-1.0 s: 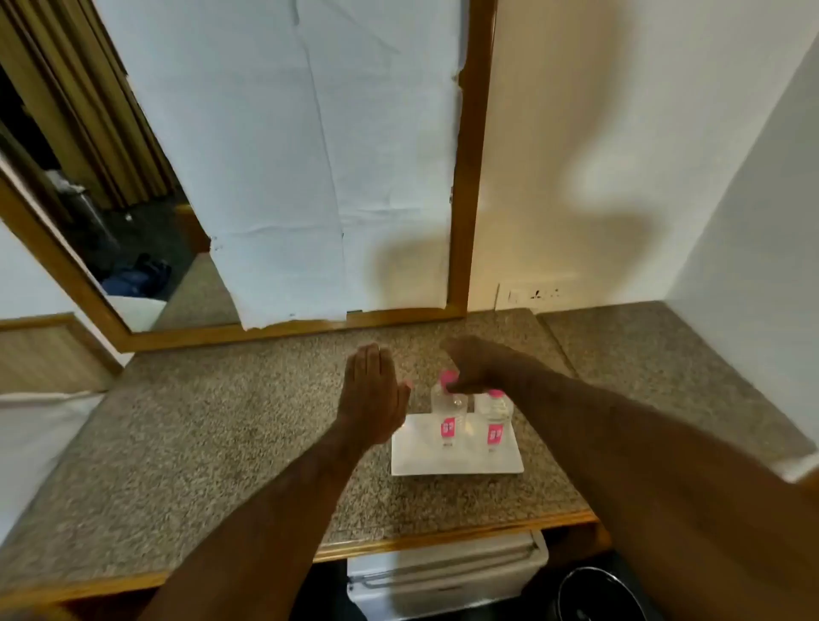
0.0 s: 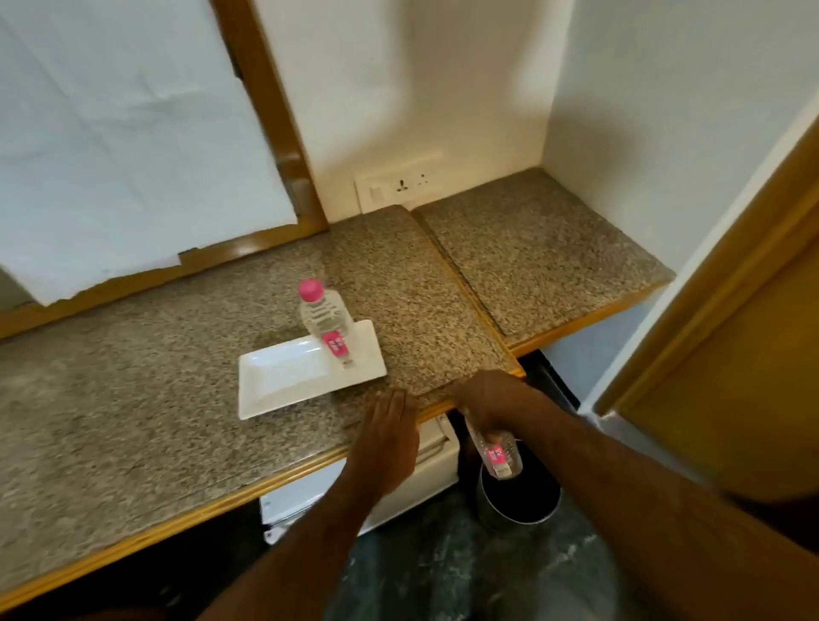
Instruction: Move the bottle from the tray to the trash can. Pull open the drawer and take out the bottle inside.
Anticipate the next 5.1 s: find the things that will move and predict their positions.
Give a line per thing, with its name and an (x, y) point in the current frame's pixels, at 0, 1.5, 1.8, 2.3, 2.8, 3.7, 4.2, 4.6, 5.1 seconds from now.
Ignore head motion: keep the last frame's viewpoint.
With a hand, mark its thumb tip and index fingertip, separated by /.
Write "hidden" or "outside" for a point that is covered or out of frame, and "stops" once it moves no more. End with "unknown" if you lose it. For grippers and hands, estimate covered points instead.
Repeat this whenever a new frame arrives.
white mini fridge door: (416, 476) (416, 476) (401, 487) (403, 487) (413, 548) (473, 556) (505, 559) (499, 564) (499, 564)
clear water bottle with pink cap and label: hidden hidden hidden hidden (438, 476) (438, 476) (445, 481) (451, 484) (446, 498)
clear water bottle with pink cap and label: hidden hidden hidden hidden (454, 494) (454, 494) (454, 494) (454, 494) (463, 515)
left hand: (417, 428)/(410, 403) (299, 565)/(297, 527) (301, 551)/(297, 530) (308, 547)/(305, 534) (335, 602)/(341, 597) (408, 551)/(411, 536) (428, 513)/(448, 506) (431, 519)/(451, 501) (428, 509)/(445, 504)
right hand: (487, 434)/(472, 413) (353, 511)/(351, 498) (336, 518)/(337, 501) (341, 530)/(344, 509) (372, 574)/(378, 580) outside/(491, 616) (492, 616)/(515, 595) (425, 548)/(445, 532) (449, 540)/(457, 527)

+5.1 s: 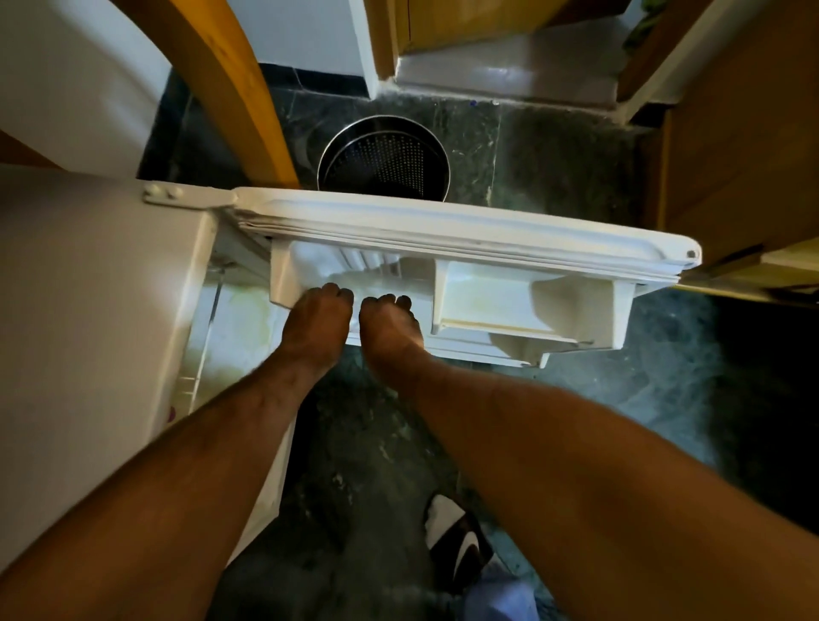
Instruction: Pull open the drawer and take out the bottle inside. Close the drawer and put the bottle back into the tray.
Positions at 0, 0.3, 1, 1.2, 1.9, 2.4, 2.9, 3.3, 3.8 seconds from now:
white mini fridge door: (458, 269) (458, 269) (458, 269) (456, 269) (324, 487) (136, 468) hidden hidden hidden
clear water bottle with pink cap and label: (345, 315) (351, 327) (406, 330) (402, 378) (306, 534) (203, 581) outside hidden hidden
clear water bottle with pink cap and label: (382, 315) (406, 312) (615, 295) (609, 381) outside (358, 565) hidden hidden hidden
left hand: (327, 342)/(339, 312) (352, 347)/(346, 322) (462, 345)/(409, 326) (444, 431)/(398, 421) outside outside unknown
right hand: (385, 337)/(377, 313) (390, 371)/(385, 340) (579, 217)/(562, 153) (551, 306)/(538, 224) (462, 615)/(398, 501) (209, 591)/(203, 537) unknown

